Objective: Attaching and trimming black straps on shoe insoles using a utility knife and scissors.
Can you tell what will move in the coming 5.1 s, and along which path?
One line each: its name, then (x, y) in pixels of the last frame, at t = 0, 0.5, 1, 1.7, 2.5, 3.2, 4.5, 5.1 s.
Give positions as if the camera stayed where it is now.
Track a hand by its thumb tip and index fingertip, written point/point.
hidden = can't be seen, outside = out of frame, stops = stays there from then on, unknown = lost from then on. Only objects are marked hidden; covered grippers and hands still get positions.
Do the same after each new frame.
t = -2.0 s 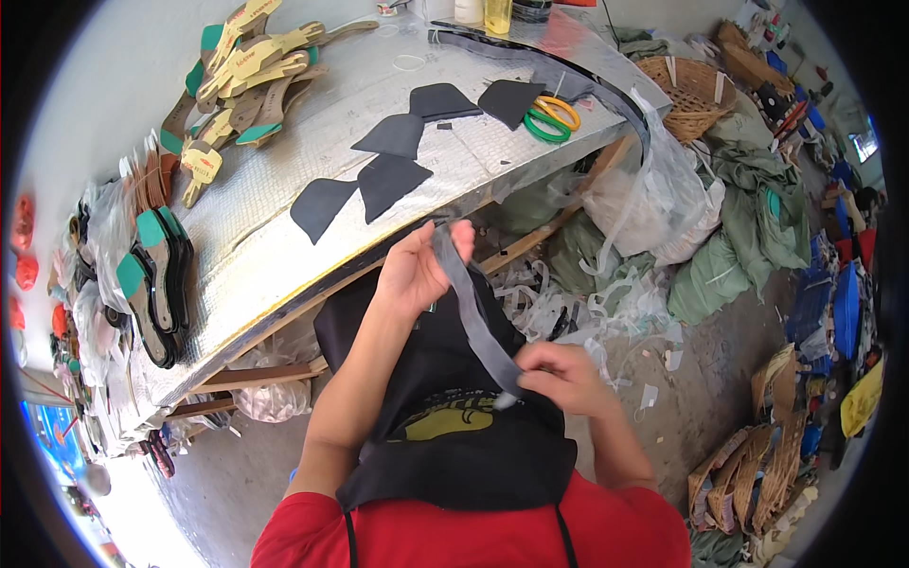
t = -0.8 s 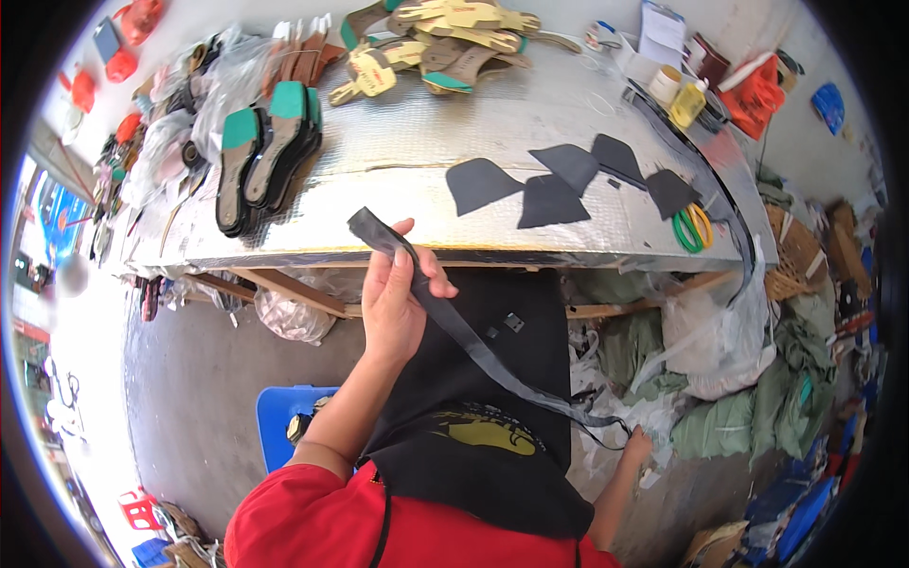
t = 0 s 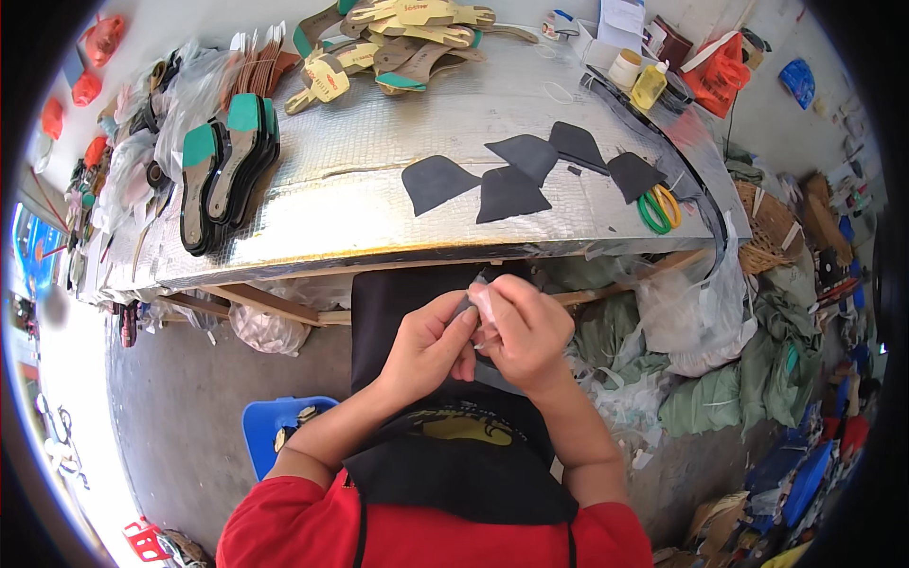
long black strap: (470, 301) (465, 311) (401, 302) (399, 371) (470, 352) (470, 387) (430, 301) (473, 302)
clear plastic backing strip: (481, 301) (498, 318) (508, 329) (534, 377) (621, 357) (706, 427) hidden hidden
green and yellow scissors: (655, 204) (655, 204) (655, 204) (655, 204) (655, 204) (655, 204) (680, 153) (511, 337)
left hand: (470, 313)/(489, 317) (460, 299)/(484, 315) (295, 244)/(311, 240) (308, 299)/(303, 305) (394, 353)/(390, 352) (348, 385)/(357, 383) (427, 298)/(433, 300) (458, 307)/(455, 313)
right hand: (484, 309)/(484, 284) (480, 323)/(471, 308) (595, 348)/(589, 354) (590, 363)/(593, 353) (698, 350)/(701, 350) (819, 384)/(822, 384) (690, 160)/(695, 130) (492, 374)/(510, 313)

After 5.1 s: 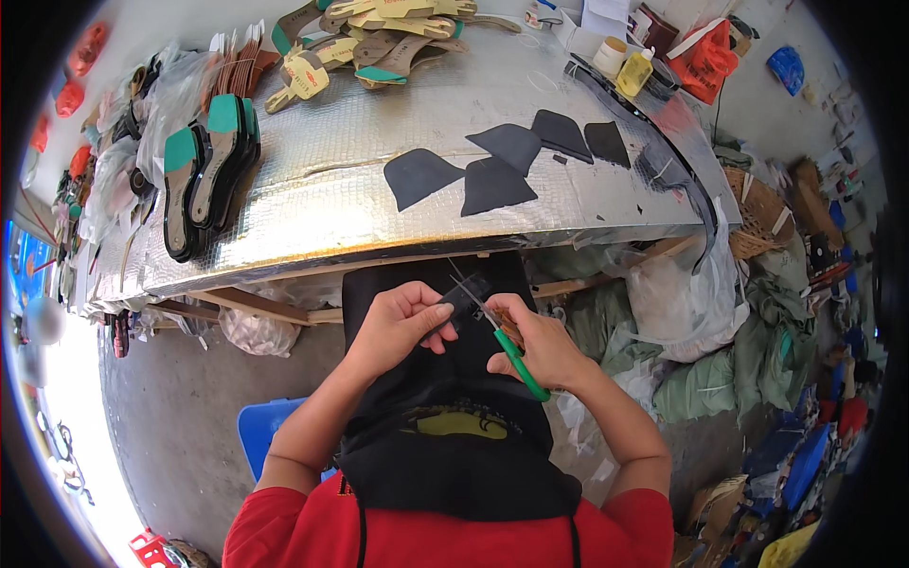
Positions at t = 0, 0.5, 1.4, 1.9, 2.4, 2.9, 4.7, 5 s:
long black strap: (460, 297) (455, 317) (457, 269) (443, 267) (443, 255) (516, 394) (468, 274) (479, 275)
green and yellow scissors: (500, 331) (532, 331) (629, 185) stops
small thread snips: hidden hidden hidden (500, 249) (672, 262) hidden hidden hidden
brown insole with green toe: hidden hidden hidden hidden hidden hidden (446, 234) (414, 266)
left hand: (445, 302)/(442, 309) (444, 319)/(446, 325) (450, 251)/(454, 244) (436, 260)/(442, 245) (203, 232)/(207, 233) (151, 389)/(144, 400) (417, 192)/(414, 156) (417, 239)/(445, 237)
right hand: (482, 369)/(498, 307) (511, 347)/(528, 321) (459, 275)/(471, 268) (448, 263)/(455, 258) (706, 218)/(702, 236) (842, 379)/(838, 379) (473, 284)/(464, 283) (471, 292)/(468, 283)

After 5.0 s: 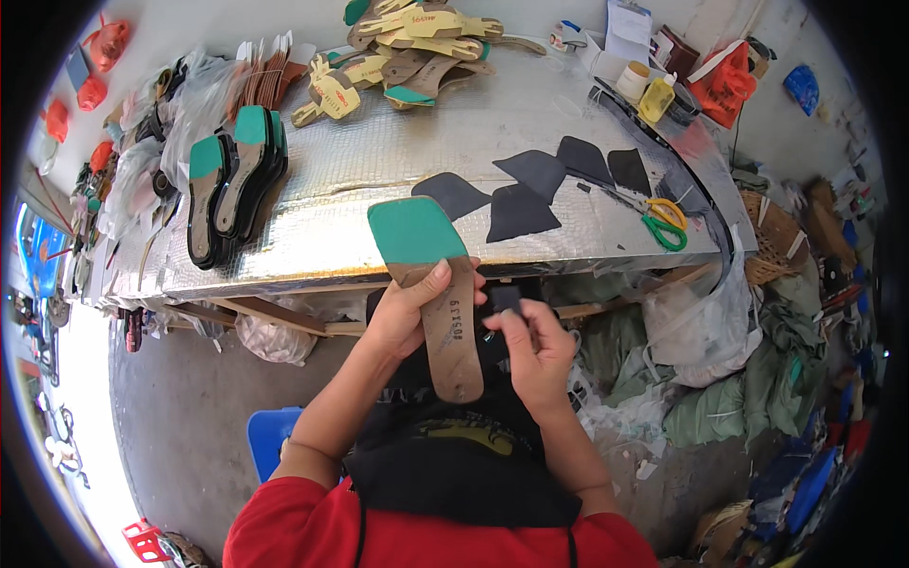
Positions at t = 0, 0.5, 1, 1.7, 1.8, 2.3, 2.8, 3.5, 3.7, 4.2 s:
long black strap: (503, 302) (491, 297) (485, 302) (492, 295) (473, 311) (512, 375) (513, 362) (449, 340) (443, 349) (506, 264)
small thread snips: hidden hidden hidden hidden hidden hidden (524, 307) (461, 392) (437, 403) (566, 317)
brown insole with green toe: (440, 291) (452, 323) (452, 318) (456, 297) (434, 284) (463, 313) (489, 301) (409, 257) (415, 250) (438, 285)
left hand: (446, 266)/(472, 263) (455, 286)/(484, 276) (453, 279)/(473, 277) (469, 304)/(486, 302) (454, 291)/(472, 293) (491, 324)/(493, 338) (496, 342)/(502, 349) (426, 254)/(444, 270) (433, 249)/(449, 268) (486, 322)/(485, 327)
right hand: (495, 319)/(492, 309) (494, 317)/(498, 294) (487, 319)/(481, 312) (485, 328)/(484, 332) (478, 348)/(484, 349) (517, 303)/(506, 295) (497, 309)/(498, 316) (469, 387)/(467, 366) (440, 389)/(445, 372) (539, 302)/(526, 318)

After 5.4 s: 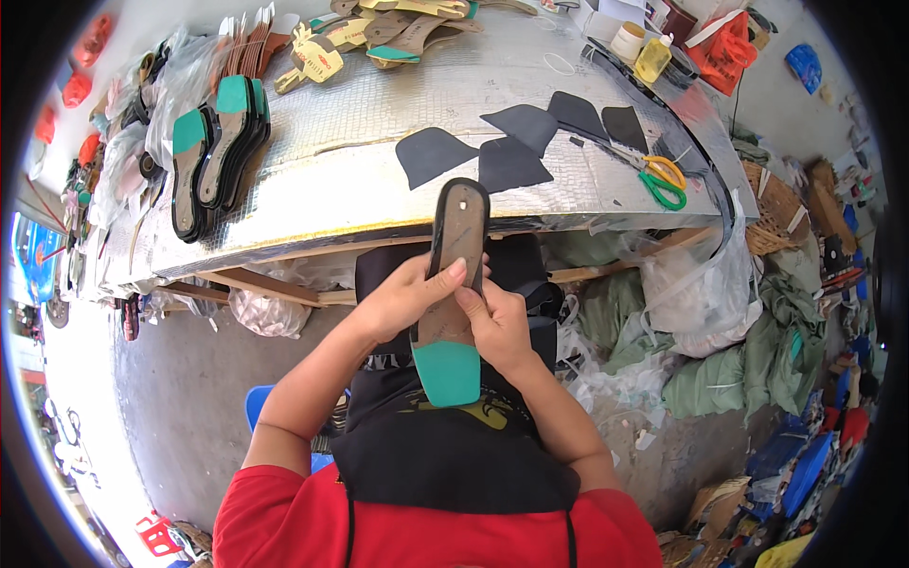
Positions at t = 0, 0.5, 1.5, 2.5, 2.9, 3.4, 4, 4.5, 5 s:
long black strap: (484, 256) (467, 313) (398, 291) (386, 282) (403, 304) (416, 261) (402, 270) (405, 259) (460, 286)
small thread snips: hidden hidden hidden (421, 294) (425, 317) (445, 271) hidden hidden (517, 293)
brown insole with green toe: (452, 295) (419, 289) (326, 316) (332, 324) (371, 317) (399, 331) (398, 321) (411, 286) (443, 269)
left hand: (459, 255)/(475, 269) (410, 224)/(440, 246) (287, 268)/(320, 296) (300, 277)/(336, 315) (387, 292)/(386, 304) (384, 266)/(396, 254) (361, 239)/(393, 260) (313, 261)/(390, 228) (417, 275)/(466, 287)
right hand: (458, 291)/(463, 295) (468, 322)/(470, 336) (484, 264)/(471, 262) (401, 292)/(399, 314) (401, 324)/(411, 339) (413, 278)/(413, 293) (421, 329)/(426, 332) (463, 290)/(467, 282) (485, 282)/(492, 254)

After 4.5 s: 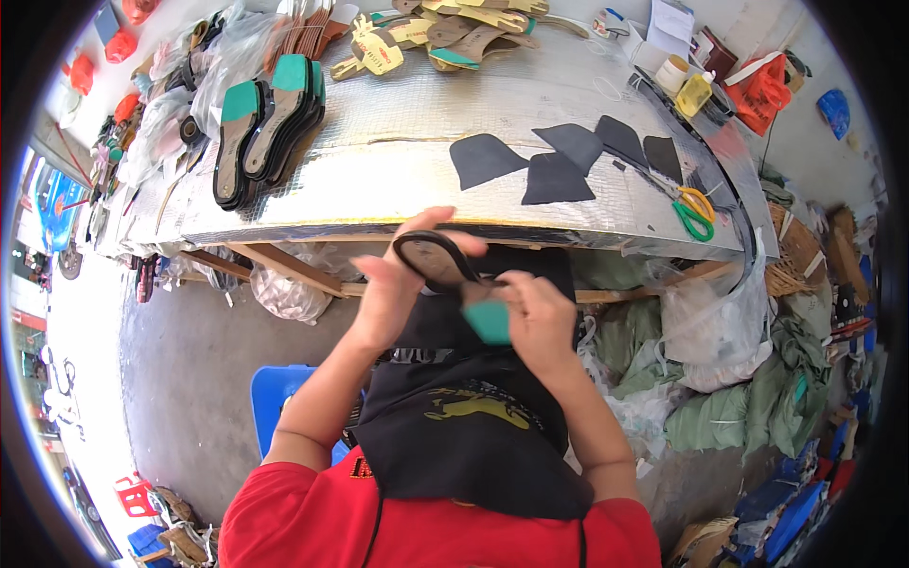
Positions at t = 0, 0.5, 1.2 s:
long black strap: (454, 253) (506, 285) (448, 275)
small thread snips: hidden (555, 300) (514, 283)
brown insole with green toe: (457, 280) (492, 267) (466, 244)
left hand: (374, 239)/(444, 222) (468, 269)/(509, 288) (452, 300)/(453, 312)
right hand: (502, 292)/(507, 284) (527, 286)/(535, 260) (513, 255)/(485, 270)

